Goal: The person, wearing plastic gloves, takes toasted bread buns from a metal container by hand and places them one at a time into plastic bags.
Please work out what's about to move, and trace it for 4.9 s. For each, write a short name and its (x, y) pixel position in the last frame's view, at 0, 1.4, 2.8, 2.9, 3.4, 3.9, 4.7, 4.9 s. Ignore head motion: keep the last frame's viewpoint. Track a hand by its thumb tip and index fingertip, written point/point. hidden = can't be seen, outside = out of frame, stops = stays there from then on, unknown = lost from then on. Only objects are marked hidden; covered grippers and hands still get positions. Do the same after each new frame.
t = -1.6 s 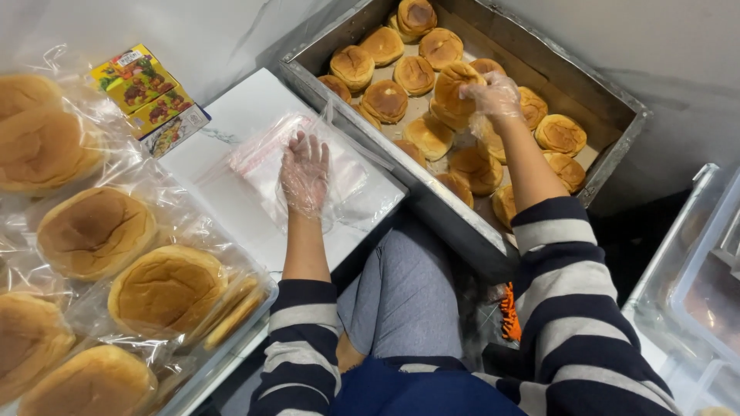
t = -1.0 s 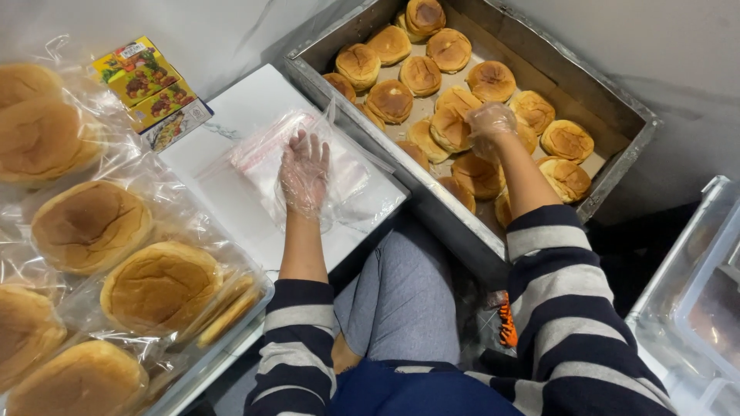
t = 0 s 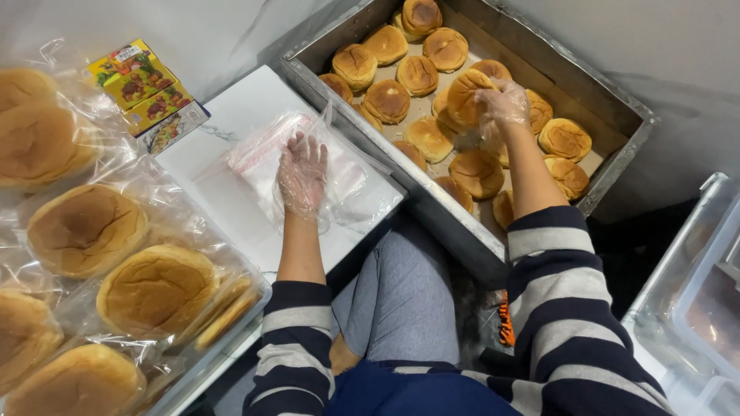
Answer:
toasted bread bun: (468, 98) (435, 64) (459, 127) (465, 130) (465, 142) (480, 147) (505, 138) (507, 112)
right hand: (463, 101)/(474, 91) (433, 79)/(440, 60) (498, 115)/(506, 116) (484, 115)/(487, 112) (460, 140)/(462, 123) (495, 141)/(503, 131) (509, 124)/(522, 121) (504, 115)/(522, 111)

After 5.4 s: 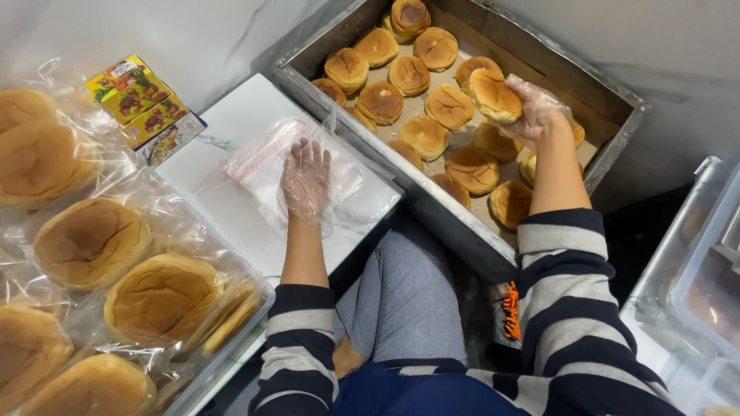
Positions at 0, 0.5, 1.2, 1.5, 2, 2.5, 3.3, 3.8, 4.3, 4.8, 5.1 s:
toasted bread bun: (495, 96) (448, 125) (413, 97) (384, 121) (378, 128) (363, 134) (417, 138) (445, 138) stops
clear plastic bag: (345, 178) (346, 182) (348, 172) (348, 170) (347, 165) (350, 165) (356, 161) (364, 155) (364, 155) (360, 155) (360, 148)
left hand: (286, 154)/(295, 145) (287, 155)/(296, 147) (291, 153)/(300, 145) (291, 152)/(299, 143) (286, 153)/(295, 143) (312, 150)/(335, 135) (304, 151)/(316, 137) (313, 150)/(326, 136) (314, 150)/(329, 135) (305, 147)/(326, 130) (302, 134)/(315, 115)
right hand: (507, 83)/(496, 89) (458, 108)/(465, 109) (432, 84)/(436, 82) (399, 99)/(407, 90) (392, 107)/(401, 94) (380, 118)/(388, 108) (424, 136)/(415, 122) (425, 95)/(422, 88) (389, 107)/(385, 121) (381, 128)/(373, 137) (391, 123)/(386, 120)

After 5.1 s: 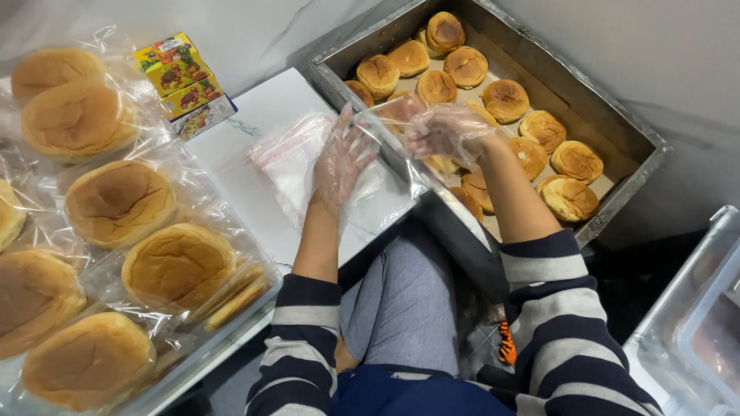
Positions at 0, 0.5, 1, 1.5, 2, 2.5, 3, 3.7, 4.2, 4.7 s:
toasted bread bun: (470, 150) (470, 150) (470, 150) (470, 150) (470, 150) (470, 150) (470, 150) (471, 147) (473, 133) (495, 107)
clear plastic bag: (387, 148) (407, 119) (422, 104) (411, 119) (401, 123) (375, 145) (371, 150) stops
left hand: (334, 126)/(348, 111) (385, 83)/(386, 67) (407, 63)/(415, 50) (387, 75)/(403, 75) (341, 101)/(350, 103) (320, 129)/(330, 122) (318, 132)/(325, 128) stops
right hand: (422, 127)/(417, 124) (446, 103)/(434, 94) (462, 97)/(436, 98) (443, 117)/(426, 96) (473, 102)/(474, 101) (472, 123)/(462, 123) (484, 113)/(478, 105) (487, 161)/(494, 144) (467, 130)/(491, 135) (488, 100)/(504, 109)

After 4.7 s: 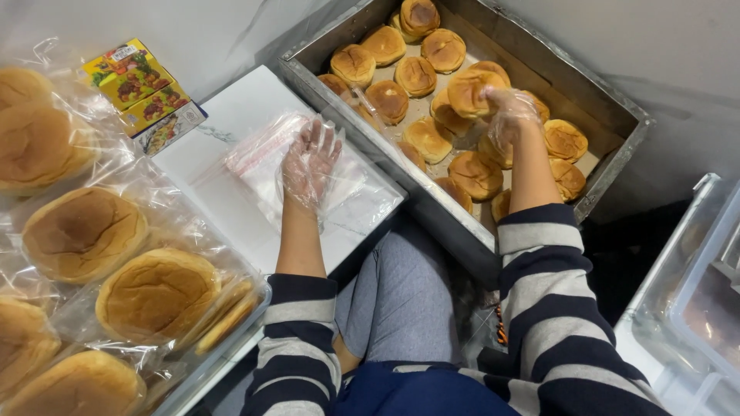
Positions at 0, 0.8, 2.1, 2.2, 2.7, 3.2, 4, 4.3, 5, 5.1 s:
toasted bread bun: (475, 94) (413, 107) (368, 135) (366, 135) (335, 121) (357, 138) (361, 161) (363, 171) (328, 148) (331, 145)
clear plastic bag: (353, 154) (359, 152) (364, 158) (363, 157) (346, 140) (358, 152) (358, 167) (359, 169) (333, 152) (335, 149)
left hand: (298, 136)/(304, 134) (299, 134)/(307, 132) (316, 131)/(328, 113) (316, 133)/(328, 115) (309, 128)/(304, 112) (335, 138)/(328, 123) (315, 164)/(338, 147) (326, 168)/(345, 155) (318, 161)/(306, 154) (325, 160)/(304, 139)
right hand: (468, 86)/(485, 94) (435, 98)/(439, 85) (393, 125)/(397, 110) (391, 124)/(396, 111) (393, 128)/(383, 109) (380, 135)/(384, 129) (381, 129)/(387, 127) (382, 127)/(386, 126) (375, 115)/(380, 135) (373, 120)/(375, 138)

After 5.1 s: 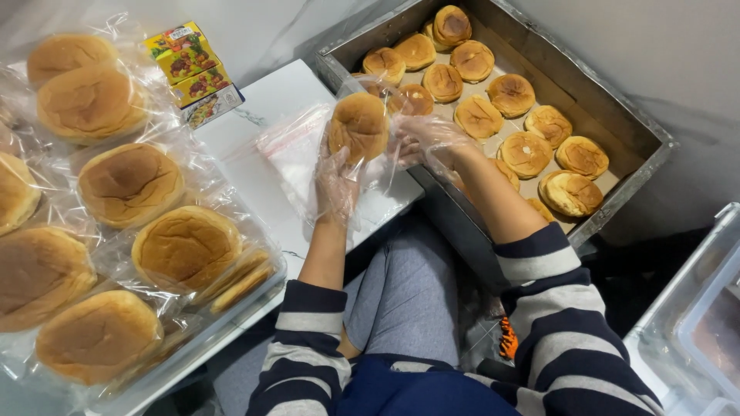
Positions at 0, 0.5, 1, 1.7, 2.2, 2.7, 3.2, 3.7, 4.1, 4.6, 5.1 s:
toasted bread bun: (358, 128) (371, 136) (357, 150) (356, 148) (362, 154) (352, 149) (353, 150) (353, 150) (353, 149) (353, 149) (363, 156)
clear plastic bag: (361, 136) (370, 138) (357, 146) (356, 145) (357, 149) (348, 143) (348, 144) (348, 145) (350, 146) (352, 152) (360, 161)
left hand: (351, 143)/(333, 122) (327, 141)/(340, 128) (322, 126)/(323, 124) (318, 123)/(319, 122) (303, 139)/(308, 137) (301, 133)/(305, 137) (304, 136)/(310, 146) (297, 138)/(288, 144) (311, 147)/(313, 142) (308, 145)/(309, 146) (319, 142)/(321, 149)
right hand: (399, 114)/(399, 131) (410, 117)/(413, 111) (399, 115)/(402, 111) (400, 120)/(404, 114) (377, 117)/(381, 119) (389, 119)/(389, 124) (395, 123)/(393, 119) (386, 122)/(383, 109) (389, 123)/(385, 112) (391, 118)/(383, 116) (387, 107)/(386, 109)

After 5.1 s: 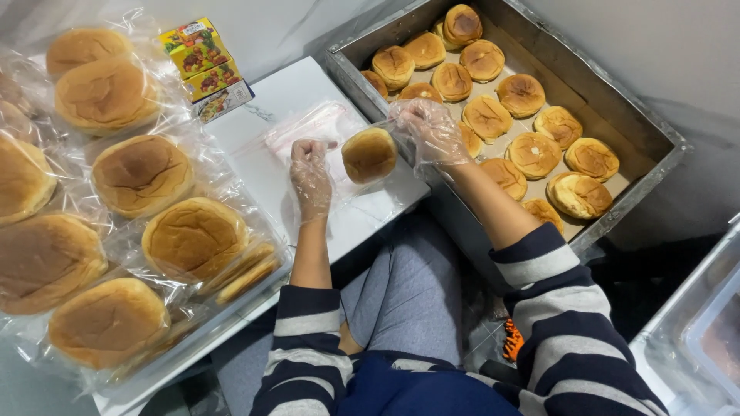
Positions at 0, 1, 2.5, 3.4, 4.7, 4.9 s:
toasted bread bun: (369, 155) (380, 169) (357, 126) (158, 117) (146, 175) (145, 176)
clear plastic bag: (367, 159) (379, 172) (358, 127) (160, 121) (147, 175) (146, 175)
left hand: (326, 140)/(328, 147) (360, 155)/(359, 147) outside outside outside outside
right hand: (395, 106)/(393, 109) (405, 123)/(400, 132) (363, 100)/(366, 106) (174, 74)/(183, 82) (156, 111)/(164, 116) (197, 86)/(205, 94)

